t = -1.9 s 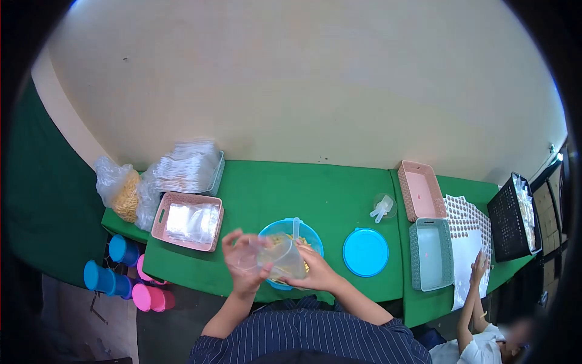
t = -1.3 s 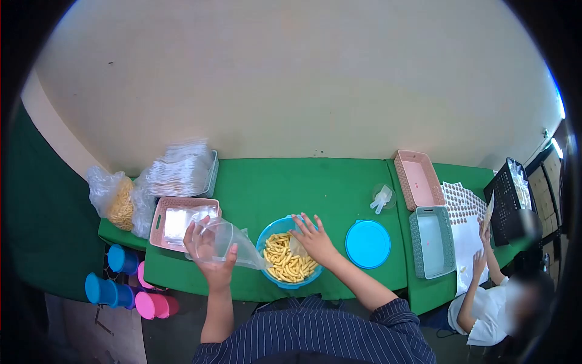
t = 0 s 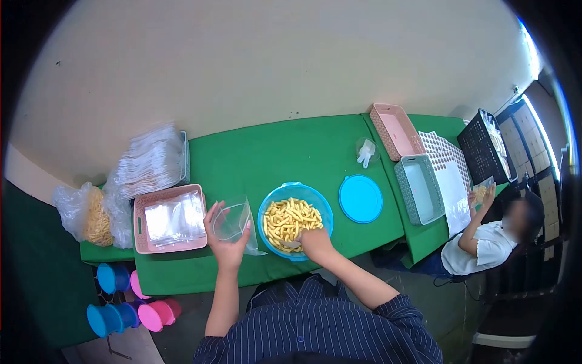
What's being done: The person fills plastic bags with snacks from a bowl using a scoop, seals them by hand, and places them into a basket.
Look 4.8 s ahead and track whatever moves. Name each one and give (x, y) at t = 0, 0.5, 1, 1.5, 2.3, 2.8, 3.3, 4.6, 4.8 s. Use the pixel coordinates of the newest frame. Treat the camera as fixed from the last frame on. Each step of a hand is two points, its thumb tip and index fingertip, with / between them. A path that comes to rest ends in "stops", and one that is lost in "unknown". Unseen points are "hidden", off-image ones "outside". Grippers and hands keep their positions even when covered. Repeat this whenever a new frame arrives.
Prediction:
clear plastic zip bag: (236, 226) (235, 232) (231, 222) (244, 223) (236, 227) (269, 232) (271, 233) (245, 223) (245, 221)
translucent plastic scoop: (293, 243) (294, 221) (287, 227) (283, 239) (283, 229) (341, 209) (369, 222) (289, 228) (288, 222)
blue bowl of snacks: (296, 221) (295, 220) (285, 220) (288, 232) stops
left hand: (249, 226)/(217, 205) (247, 231)/(215, 210) (244, 225)/(217, 209) (254, 227)/(231, 213) (247, 231)/(221, 219) (286, 238)/(245, 216) (290, 244)/(240, 216) (257, 230)/(230, 217) (257, 227)/(231, 216)
right hand: (298, 239)/(303, 240) (298, 221)/(302, 219) (286, 229)/(292, 227) (284, 241)/(289, 243) (302, 213)/(296, 217) (371, 188)/(363, 183) (371, 220)/(375, 209) (286, 229)/(291, 230) (281, 222)/(284, 220)

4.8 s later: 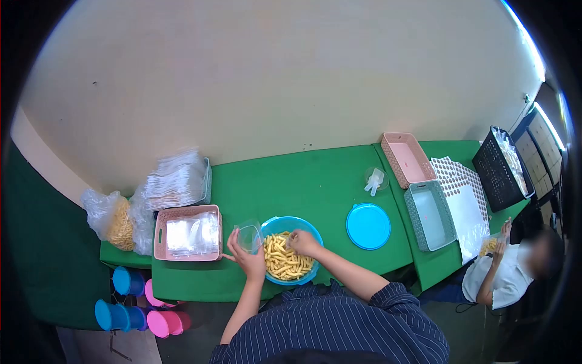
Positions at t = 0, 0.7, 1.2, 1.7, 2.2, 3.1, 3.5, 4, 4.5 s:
clear plastic zip bag: (249, 237) (245, 239) (262, 245) (262, 247) (216, 247) (244, 242) stops
translucent plastic scoop: (290, 242) (288, 240) (297, 232) (311, 235) (304, 260) (287, 255) (289, 247) (288, 242) (283, 246)
left hand: (261, 243)/(237, 231) (257, 243)/(233, 231) (275, 259)/(253, 227) (281, 256)/(246, 239) (228, 246)/(193, 237) (254, 247)/(234, 238) stops
right hand: (286, 243)/(289, 242) (304, 230)/(303, 233) (322, 217)/(321, 220) (324, 234)/(327, 231) (299, 243)/(303, 244) (286, 250)/(289, 250) (302, 234)/(296, 236) (287, 234)/(284, 235) (294, 235)/(288, 237)

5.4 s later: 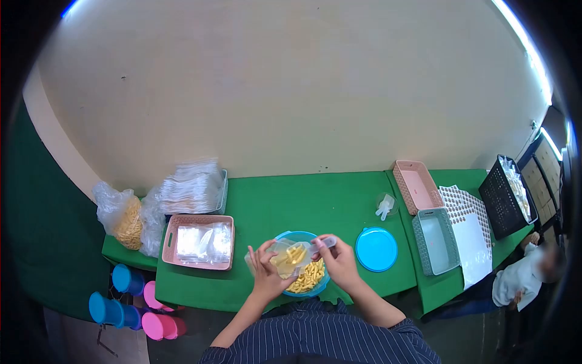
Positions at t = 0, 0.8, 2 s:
clear plastic zip bag: (277, 259) (278, 267) (304, 252)
left hand: (295, 270)/(276, 251) (233, 266)/(241, 230) (299, 272)/(294, 254)
right hand: (320, 242)/(315, 242) (309, 256)/(316, 234) (308, 270)/(311, 250)

